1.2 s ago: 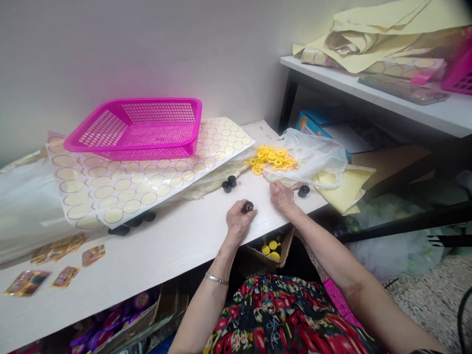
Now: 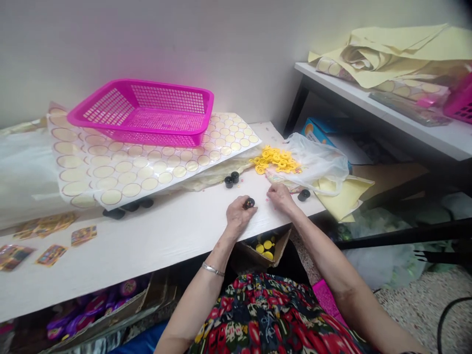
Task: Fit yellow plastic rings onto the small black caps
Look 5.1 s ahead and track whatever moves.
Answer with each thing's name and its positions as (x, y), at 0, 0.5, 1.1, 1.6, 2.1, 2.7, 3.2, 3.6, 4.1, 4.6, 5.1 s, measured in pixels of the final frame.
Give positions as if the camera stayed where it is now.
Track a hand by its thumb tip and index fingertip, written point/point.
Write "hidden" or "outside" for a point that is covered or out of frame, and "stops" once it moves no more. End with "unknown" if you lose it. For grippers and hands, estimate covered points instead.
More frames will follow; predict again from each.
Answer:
yellow plastic ring: hidden hidden hidden hidden (257, 168) (260, 186) (255, 193) (249, 202) (254, 202) (253, 205) (253, 206)
left hand: (256, 208)/(252, 200) (256, 208)/(254, 203) (253, 208)/(254, 204) (255, 209)/(253, 205) (255, 209)/(252, 203) (256, 209)/(253, 204) (256, 208)/(253, 204) (254, 207)/(253, 202) (249, 201)/(253, 200) (251, 200)/(254, 203) (252, 198)/(251, 202)
right hand: (271, 195)/(268, 195) (260, 196)/(257, 198) (253, 204)/(248, 204) (264, 175)/(263, 176) (261, 171)/(259, 171) (261, 191)/(262, 188) (254, 196)/(255, 193) (252, 206)/(250, 203) (250, 206)/(249, 202) (252, 197)/(250, 201) (251, 200)/(253, 202)

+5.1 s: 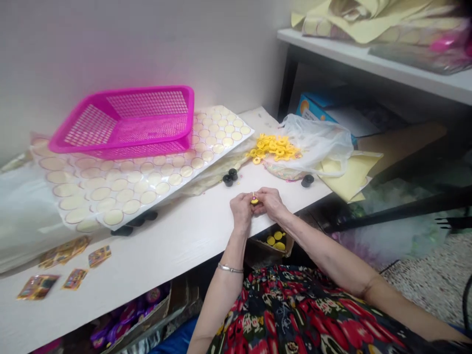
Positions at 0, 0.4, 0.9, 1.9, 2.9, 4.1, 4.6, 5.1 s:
black cylindrical cap: (254, 204) (254, 199) (253, 199) (276, 234) (278, 243) (280, 247) (281, 243) (286, 243)
yellow plastic ring: (254, 201) (255, 196) (255, 196) (279, 233) (280, 242) (287, 245) (292, 240) (296, 241)
left hand: (252, 193)/(253, 197) (254, 190)/(251, 200) (252, 190)/(251, 201) (285, 241)/(283, 232) (288, 250)/(285, 246) (295, 252)/(292, 241) (286, 248)/(287, 232) (289, 251)/(289, 236)
right hand: (252, 195)/(254, 197) (251, 199)/(255, 198) (249, 201)/(255, 200) (288, 252)/(267, 223) (281, 256)/(268, 237) (288, 246)/(277, 239) (302, 246)/(280, 232) (295, 257)/(291, 235)

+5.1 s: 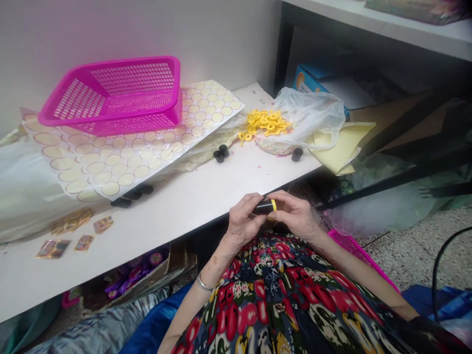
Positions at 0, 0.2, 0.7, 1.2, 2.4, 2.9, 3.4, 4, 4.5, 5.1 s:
yellow plastic ring: (274, 205) (277, 207) (271, 206) (269, 219) (267, 216) (257, 211) hidden hidden hidden hidden
black cylindrical cap: (147, 190) (147, 190) (147, 190) (147, 190) (147, 190) (134, 194) (181, 183) (237, 173) stops
yellow plastic ring: hidden hidden hidden hidden hidden hidden hidden (232, 132) (238, 171) (236, 181)
left hand: (268, 214)/(268, 200) (273, 219)/(274, 201) (267, 204)/(264, 193) (264, 219)/(264, 196) (225, 208)/(217, 199) (150, 187)/(141, 191) (189, 180)/(182, 180) (242, 177)/(238, 171) stops
right hand: (272, 217)/(270, 200) (277, 219)/(270, 200) (276, 211)/(268, 198) (265, 229)/(262, 202) (266, 219)/(260, 207) (257, 213)/(261, 213) (259, 162)/(259, 166) (241, 139)/(238, 136) (251, 176)/(248, 170) (259, 166)/(259, 170)

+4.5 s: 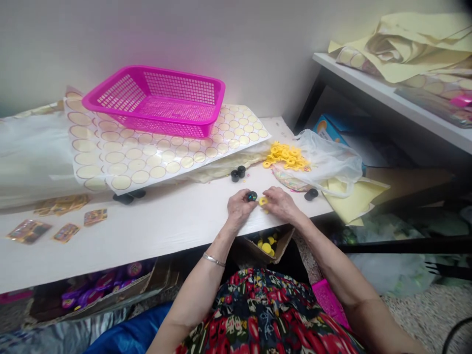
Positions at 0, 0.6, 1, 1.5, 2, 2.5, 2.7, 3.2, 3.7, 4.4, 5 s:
yellow plastic ring: (263, 201) (259, 211) (259, 211) (259, 211) (259, 211) (259, 211) (259, 211) (259, 208) (265, 204) (253, 197) (251, 197)
right hand: (265, 204)/(263, 197) (274, 195)/(272, 199) (273, 192)/(272, 194) (270, 194)/(269, 196) (258, 193)/(256, 196) (255, 195)/(253, 198) (254, 196)/(250, 197) (257, 211)/(262, 203) (267, 203)/(269, 202) (254, 199)/(255, 196) (253, 199)/(252, 201)

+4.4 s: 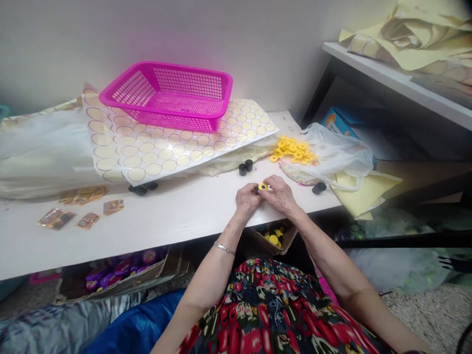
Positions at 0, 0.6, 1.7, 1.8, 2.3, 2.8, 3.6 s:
black cylindrical cap: (259, 189) (258, 190) (263, 194) (263, 193) (264, 195) (271, 204) (273, 206)
yellow plastic ring: (263, 187) (260, 187) (265, 187) (266, 187) (270, 192) (279, 202) (278, 203)
left hand: (264, 194)/(262, 188) (259, 192)/(263, 187) (262, 182)/(264, 189) (262, 184)/(264, 188) (273, 199)/(267, 192) (281, 211)/(276, 202) (276, 210)/(281, 202)
right hand: (263, 190)/(263, 188) (261, 191)/(260, 193) (261, 182)/(263, 188) (261, 181)/(263, 188) (272, 196)/(273, 195) (290, 218)/(281, 201) (273, 213)/(270, 201)

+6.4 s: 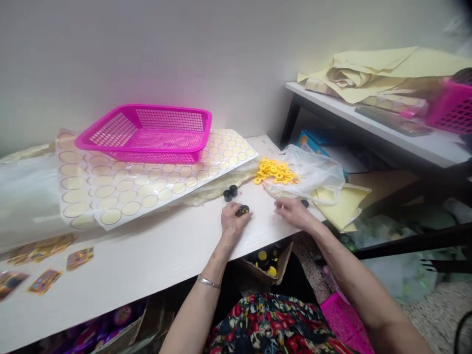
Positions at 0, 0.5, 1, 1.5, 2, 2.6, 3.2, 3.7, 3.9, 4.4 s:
right hand: (279, 212)/(277, 213) (266, 189)/(265, 191) (262, 202)/(261, 203) (265, 217)/(262, 219) (262, 214)/(262, 217) (250, 207)/(249, 210) (248, 209)/(246, 211) (276, 176)/(281, 174) (278, 179)/(280, 177) (269, 184)/(264, 181)

